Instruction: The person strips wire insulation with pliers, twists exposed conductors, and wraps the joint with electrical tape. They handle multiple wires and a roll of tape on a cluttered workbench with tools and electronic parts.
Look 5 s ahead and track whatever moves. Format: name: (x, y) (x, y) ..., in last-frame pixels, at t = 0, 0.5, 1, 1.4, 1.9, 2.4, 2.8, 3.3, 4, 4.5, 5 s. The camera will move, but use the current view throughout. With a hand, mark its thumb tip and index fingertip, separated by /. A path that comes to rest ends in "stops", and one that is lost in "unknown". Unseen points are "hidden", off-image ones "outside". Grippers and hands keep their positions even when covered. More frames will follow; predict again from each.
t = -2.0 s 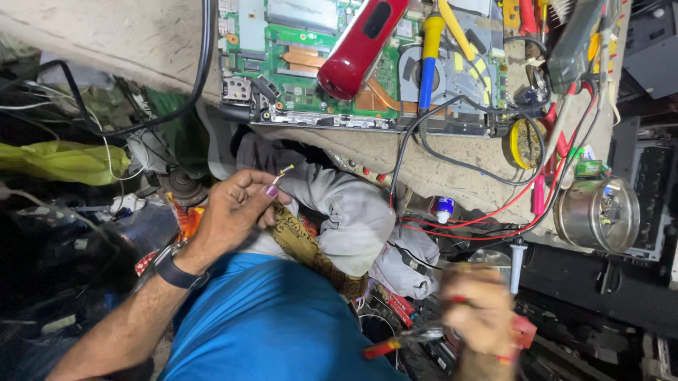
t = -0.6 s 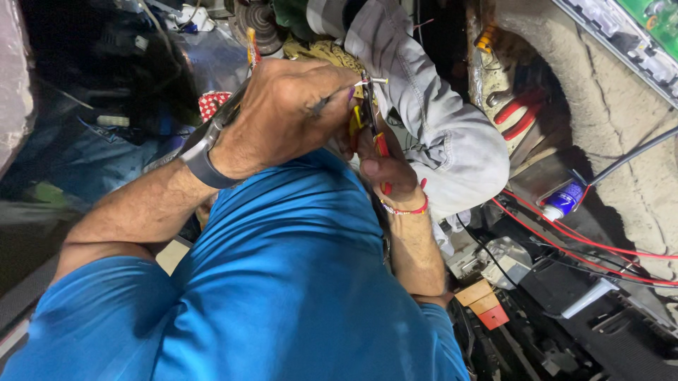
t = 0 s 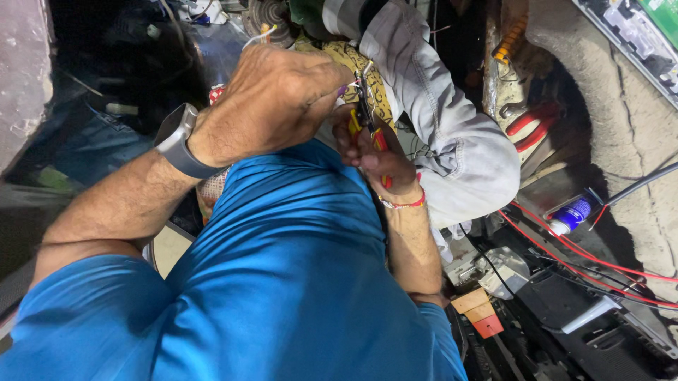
red and yellow cutting pliers: (367, 116) (360, 127) (306, 149) (293, 159) (318, 159) (361, 151) (359, 120) (361, 120) (354, 131) (362, 116) (355, 119)
white cable: (352, 84) (320, 15) (296, 113) (272, 143) (298, 127) (299, 132) (280, 144) (291, 127) (319, 120) (343, 44) (361, 72)
left hand: (329, 91)/(339, 87) (309, 26)/(320, 47) (250, 21)/(237, 22) (341, 85)/(342, 74) (329, 54)/(313, 71) (338, 72)/(343, 64) (338, 100)/(350, 85) (332, 74)/(340, 59) (312, 46)/(294, 9) (329, 67)/(342, 46) (337, 87)/(350, 74)
right hand: (370, 166)/(342, 118) (345, 176)/(340, 90) (310, 158)/(306, 98) (305, 170)/(284, 121) (312, 174)/(315, 124) (331, 171)/(354, 100) (346, 165)/(344, 91) (349, 160)/(339, 98) (349, 183)/(325, 104) (339, 160)/(348, 94) (336, 160)/(343, 116)

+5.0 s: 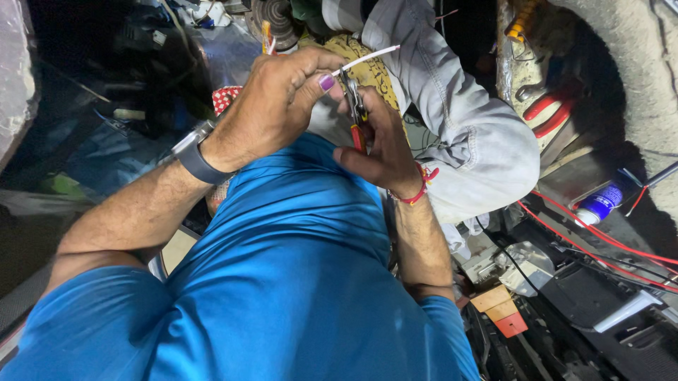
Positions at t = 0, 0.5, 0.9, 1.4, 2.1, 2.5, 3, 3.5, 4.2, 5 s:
red and yellow cutting pliers: (355, 112) (356, 116) (361, 113) (362, 122) (452, 100) (378, 101) (370, 90) (400, 111) (390, 108) (380, 114)
white cable: (358, 61) (349, 72) (353, 71) (353, 77) (224, 103) (303, 82) (371, 25) (389, 24) (399, 54) (400, 62)
left hand: (333, 79)/(346, 65) (345, 102)/(340, 81) (350, 120)/(343, 84) (356, 125)/(323, 100) (239, 3)/(216, 39) outside/(189, 26) (343, 56)/outside (356, 51)/(370, 39) (362, 70)/(385, 55) (375, 71)/(380, 73)
right hand: (337, 156)/(343, 110) (341, 152)/(353, 120) (346, 160)/(349, 116) (347, 167)/(340, 107) (426, 120)/(447, 89) (394, 135)/(368, 57) (354, 141)/(345, 28) (365, 141)/(393, 81) (363, 153)/(379, 92) (357, 150)/(371, 104)

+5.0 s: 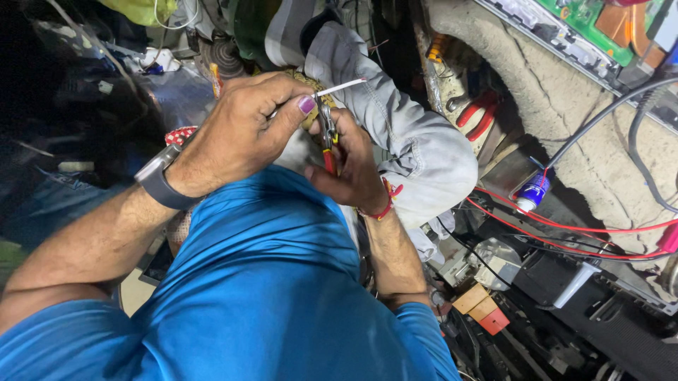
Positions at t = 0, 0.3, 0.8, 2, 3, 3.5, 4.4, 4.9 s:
red and yellow cutting pliers: (327, 135) (340, 134) (339, 133) (353, 135) (388, 106) (385, 114) (376, 139) (368, 145)
white cable: (334, 89) (344, 87) (340, 86) (250, 20) (332, 58) (332, 67) (295, 90) (323, 110)
left hand: (313, 99)/(319, 100) (320, 99)/(321, 96) (319, 105)/(315, 99) (230, 41)/(245, 54) (313, 78)/(329, 75) (316, 85)/(329, 80) (328, 87)/(336, 77) (343, 109)/(356, 95)
right hand: (312, 170)/(318, 127) (325, 179)/(322, 129) (326, 180)/(328, 142) (338, 163)/(360, 86) (369, 165)/(370, 45) (366, 167)/(367, 56) (342, 154)/(380, 104) (341, 160)/(367, 112)

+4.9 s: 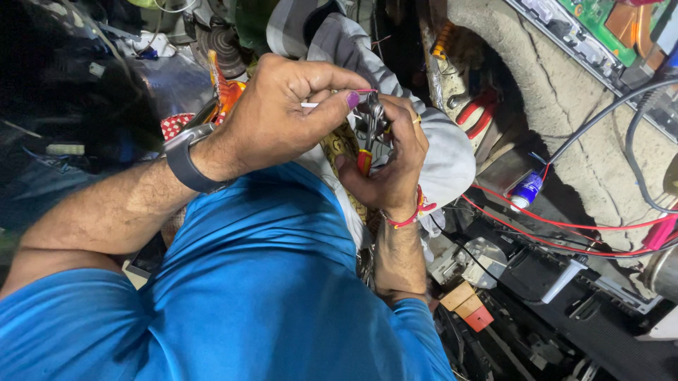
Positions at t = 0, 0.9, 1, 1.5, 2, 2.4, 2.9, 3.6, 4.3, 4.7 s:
red and yellow cutting pliers: (370, 138) (484, 199) (533, 213) (369, 147) (362, 144) (363, 147) (464, 207) (367, 166) (413, 208) (455, 229)
white cable: (326, 102) (287, 99) (259, 93) (341, 79) (351, 98) (349, 104) (267, 96) (348, 94) (434, 141) (522, 202)
left hand: (347, 101)/(359, 89) (307, 59)/(317, 61) (279, 29)/(293, 37) (338, 87)/(344, 79) (342, 100)/(353, 94) (339, 105)/(348, 108) (317, 80)/(322, 84) (331, 102)/(349, 95) (429, 139)/(428, 135) (512, 217)/(508, 208)
right hand: (342, 154)/(369, 105) (457, 170)/(497, 144) (524, 173)/(541, 155) (341, 177)/(363, 143) (333, 172)/(356, 142) (335, 172)/(353, 146) (440, 179)/(449, 163) (339, 192)/(358, 158) (351, 204)/(380, 184) (471, 235)/(491, 227)

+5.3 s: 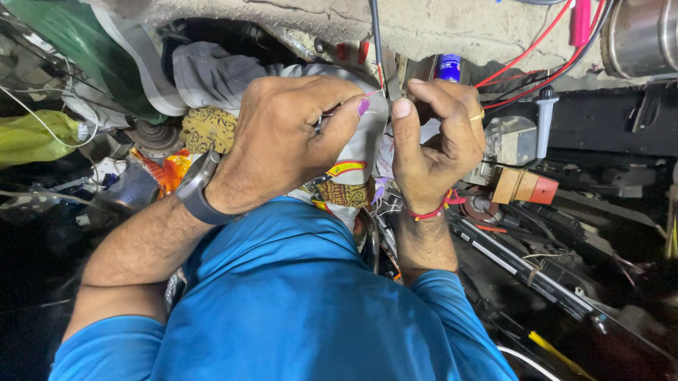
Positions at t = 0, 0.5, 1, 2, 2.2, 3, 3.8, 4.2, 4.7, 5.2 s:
white cable: (341, 108) (373, 99) (374, 103) (367, 97) (357, 95) (363, 105) (361, 112) (367, 101) (365, 109) (365, 109)
dark gray cable: (376, 32) (376, 32) (376, 33) (379, 40) (385, 42) (386, 44) (392, 51) (411, 48) (400, 53) (400, 54)
left hand: (359, 106)/(362, 94) (364, 106)/(365, 100) (367, 111)/(365, 105) (388, 107)/(387, 104) (385, 101)/(387, 94) (389, 113)/(395, 109) (388, 125)/(388, 118) (391, 111)/(381, 89) (394, 121)/(385, 105) (388, 119)/(377, 107)
right hand: (401, 100)/(414, 88) (385, 101)/(405, 85) (379, 100)/(391, 98) (399, 107)/(412, 107) (405, 104)/(416, 106) (413, 109)/(415, 108) (419, 120)/(406, 117) (397, 123)/(399, 102) (416, 124)/(413, 115) (410, 125)/(435, 107)

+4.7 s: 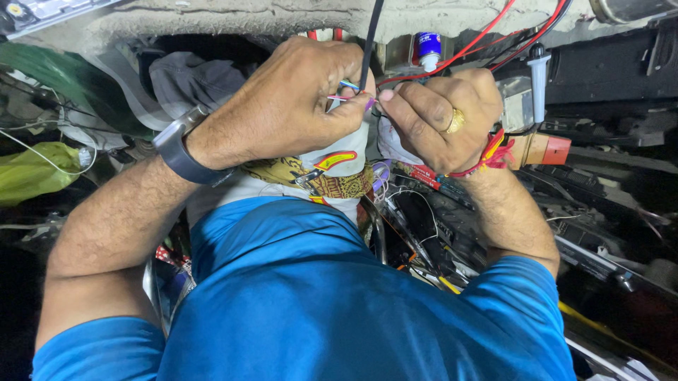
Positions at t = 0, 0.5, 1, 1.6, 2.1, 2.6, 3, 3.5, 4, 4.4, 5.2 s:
white cable: (339, 98) (338, 98) (347, 104) (339, 105) (372, 104) (345, 114) (374, 105) (356, 119) (367, 115) (367, 118) (357, 137)
dark gray cable: (370, 42) (370, 43) (386, 53) (375, 56) (340, 49) (345, 44) (353, 40) (360, 45) (368, 47) (366, 48) (368, 53)
left hand: (368, 105)/(356, 91) (362, 104)/(350, 94) (366, 112)/(353, 95) (369, 112)/(353, 103) (369, 100)/(376, 96) (367, 88)/(376, 90) (377, 89)/(377, 89) (387, 97)/(390, 92) (394, 93)/(401, 86) (395, 94)/(399, 88) (398, 101)/(405, 96)
right hand: (393, 106)/(386, 97) (386, 107)/(405, 85) (372, 123)/(377, 102) (379, 114)/(392, 106) (378, 117)/(391, 91) (381, 117)/(388, 116) (389, 107)/(395, 105) (399, 108)/(401, 104) (410, 111)/(406, 107) (412, 113)/(411, 108) (414, 115)/(409, 109)

